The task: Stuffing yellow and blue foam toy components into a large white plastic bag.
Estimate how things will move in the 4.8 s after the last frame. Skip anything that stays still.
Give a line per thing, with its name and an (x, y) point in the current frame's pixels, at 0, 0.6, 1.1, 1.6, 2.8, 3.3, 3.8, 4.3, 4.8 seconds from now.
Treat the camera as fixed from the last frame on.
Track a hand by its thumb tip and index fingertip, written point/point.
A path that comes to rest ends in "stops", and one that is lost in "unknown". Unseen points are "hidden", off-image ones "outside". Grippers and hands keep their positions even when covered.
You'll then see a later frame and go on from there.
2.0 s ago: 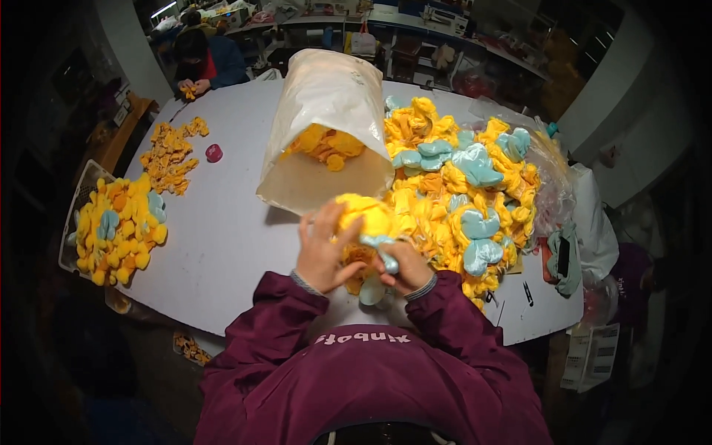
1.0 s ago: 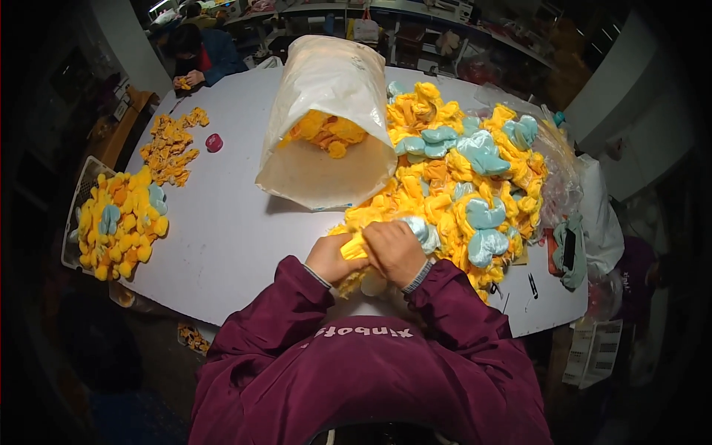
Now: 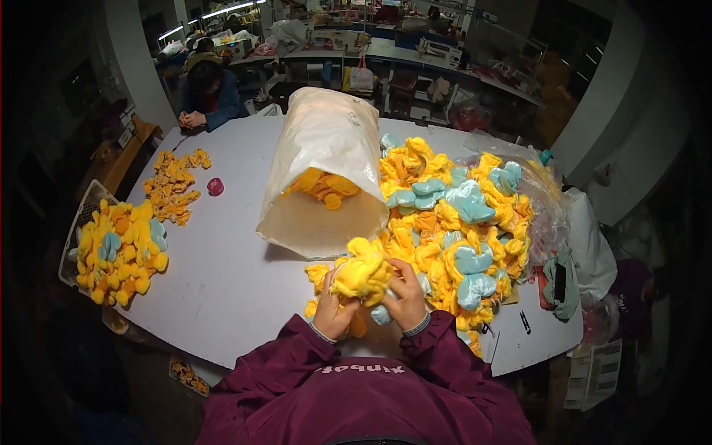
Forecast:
yellow plush toy skin with blue wings: (363, 278) (351, 290) (348, 289) (377, 287) (452, 206) hidden hidden hidden hidden
yellow plush toy skin with blue wings: hidden hidden hidden hidden hidden hidden (301, 222) (319, 241) (336, 321)
left hand: (357, 294)/(352, 273) (348, 283)/(344, 277) (331, 263)/(330, 263) (351, 261)/(352, 255) (431, 246)/(431, 218) (300, 167)/(311, 162) (315, 205)/(316, 204) (308, 258)/(296, 232) (313, 312)/(325, 280)
right hand: (377, 292)/(377, 275) (359, 306)/(357, 288) (369, 296)/(375, 285) (452, 249)/(444, 253) (450, 225)/(455, 203) (432, 239)/(436, 226) (429, 241)/(433, 228) (401, 254)/(401, 237) (378, 297)/(370, 279)

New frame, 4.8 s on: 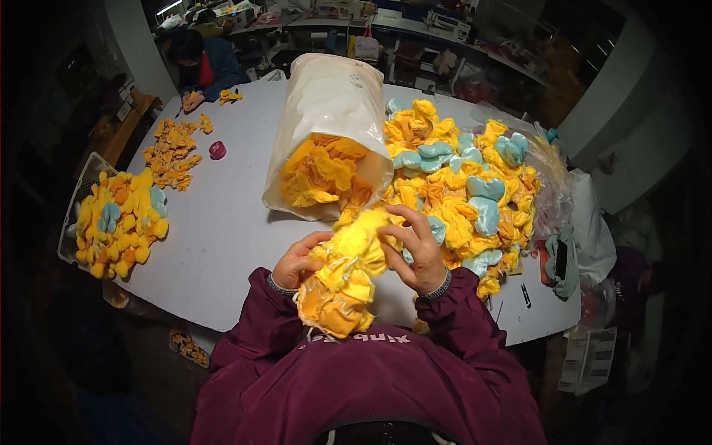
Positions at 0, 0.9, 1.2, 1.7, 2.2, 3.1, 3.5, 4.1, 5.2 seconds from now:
yellow plush toy skin with blue wings: (345, 273) (328, 220) (323, 218) (338, 216) (353, 212) (391, 196) (381, 217) (326, 228) (347, 217)
left hand: (320, 265)/(333, 230) (344, 249)/(342, 222) (341, 255)/(338, 228) (340, 256)/(337, 226) (355, 253)/(347, 220) (371, 245)/(354, 222) (340, 218)/(338, 226) (297, 207)/(299, 220) (343, 212)/(327, 215)
right hand: (390, 246)/(382, 226) (379, 260)/(378, 243) (373, 256)/(374, 246) (388, 252)/(395, 250) (379, 261)/(378, 255) (377, 241)/(373, 239) (366, 254)/(356, 249) (361, 261)/(364, 249) (351, 249)/(356, 240)

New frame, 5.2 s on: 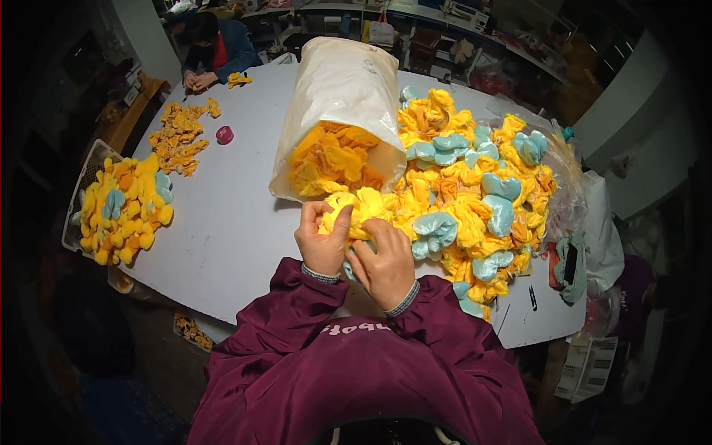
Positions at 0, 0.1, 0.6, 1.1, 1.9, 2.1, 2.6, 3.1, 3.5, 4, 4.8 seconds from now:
yellow plush toy skin with blue wings: (354, 217) (343, 207) (357, 218) (375, 236) (384, 237) (380, 241) (362, 271) (382, 279) (381, 257) (417, 279) (509, 140)
left hand: (349, 211)/(332, 214) (357, 218)/(339, 219) (371, 228)/(351, 219) (363, 237)/(366, 227) (362, 247)/(366, 243) (370, 259)/(370, 248) (358, 244)/(348, 243) (376, 274)/(373, 254) (367, 277)/(368, 256) (391, 297)/(398, 277) (353, 181)/(345, 163)
right hand: (356, 252)/(362, 242) (359, 247)/(364, 237) (379, 242)/(384, 241) (378, 249)/(377, 237) (390, 253)/(386, 231) (386, 255)/(384, 236) (375, 276)/(374, 263) (400, 255)/(395, 252) (404, 245)/(404, 234) (486, 213)/(482, 214) (504, 180)/(505, 161)

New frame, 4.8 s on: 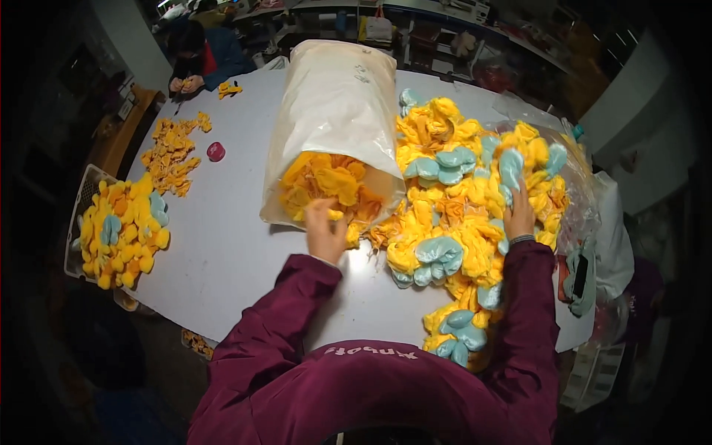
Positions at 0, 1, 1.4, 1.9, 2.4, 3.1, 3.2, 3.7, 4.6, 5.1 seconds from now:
yellow plush toy skin with blue wings: hidden (323, 255) (313, 293) (275, 301) (302, 308) (301, 301) (305, 298) (398, 270) (391, 277) (394, 284)
yellow and orange plush toy skin: hidden hidden hidden (358, 214) (358, 214) (358, 214) (358, 214) (358, 214) (321, 233) (317, 247)
left hand: (343, 222)/(332, 203) (305, 271)/(316, 259) (299, 322)/(311, 306) (282, 306)/(281, 284) (293, 319)/(290, 302) (317, 324)/(318, 309) (319, 321)/(322, 307) (350, 240)/(347, 232) (309, 231)/(309, 223) (291, 257)/(309, 252)
right hand: (514, 210)/(516, 189) (348, 305)/(358, 269) (348, 309)/(346, 289) (335, 348)/(330, 335) (349, 337)/(354, 330) (336, 342)/(335, 332) (337, 336)/(333, 324) (391, 310)/(387, 296) (401, 308)/(397, 302) (405, 315)/(399, 307)

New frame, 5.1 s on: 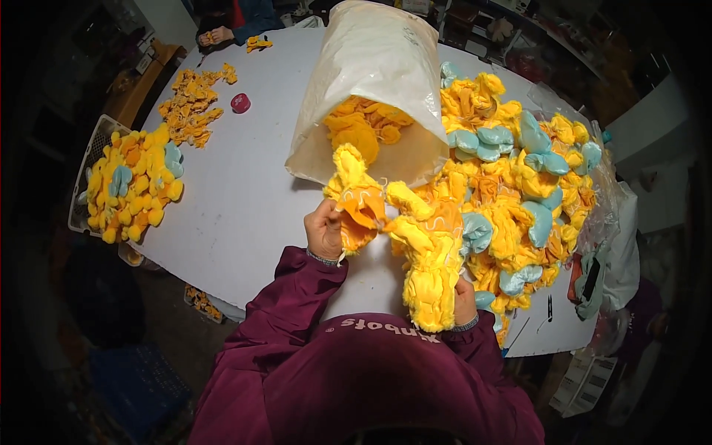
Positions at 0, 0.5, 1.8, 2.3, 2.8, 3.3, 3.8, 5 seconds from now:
yellow plush toy skin with blue wings: (431, 250) (431, 256) (428, 269) (422, 250) (441, 208) (421, 276) (456, 258) (569, 199)
yellow and orange plush toy skin: (356, 200) (331, 202) (324, 240) (321, 238) (321, 238) (321, 238) (321, 238) (332, 236)
left hand: (330, 207)/(347, 204) (297, 196)/(326, 192) (324, 273)/(325, 262) (408, 321)/(403, 267) (419, 257)/(400, 228) (395, 259)/(385, 263) (424, 289)/(434, 264) (324, 239)/(305, 235)
right hand: (438, 285)/(433, 277) (438, 290)/(434, 279) (440, 299)/(437, 289) (413, 298)/(410, 285) (413, 263)/(411, 253) (422, 313)/(410, 307) (425, 305)/(414, 286) (546, 219)/(554, 204)

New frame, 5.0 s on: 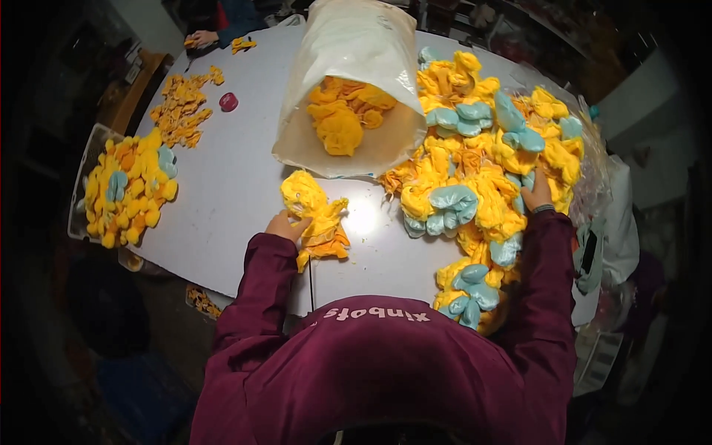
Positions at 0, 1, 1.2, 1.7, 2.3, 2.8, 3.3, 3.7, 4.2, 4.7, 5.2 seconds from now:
yellow and orange plush toy skin: (315, 217) (337, 250) (361, 267) (381, 285) (370, 286) (347, 258) (338, 267) (316, 274) (327, 272) (327, 244) (211, 171)
left hand: (308, 221)/(290, 220) (319, 243)/(333, 222) (336, 257)/(358, 245) (353, 260)/(349, 241) (353, 268)/(362, 255) (322, 254)/(331, 241) (321, 262)/(330, 253) (284, 254)/(299, 240) (338, 295)/(333, 272) (319, 247)/(315, 228) (268, 199)/(261, 181)
right hand: (526, 183)/(533, 167) (391, 272)/(392, 249) (396, 274)/(393, 257) (411, 268)/(407, 254) (410, 276)/(404, 263) (367, 281)/(374, 260) (354, 288)/(360, 279) (330, 312)/(330, 309) (336, 281)/(334, 274) (363, 258)/(361, 240) (371, 246)/(370, 234)

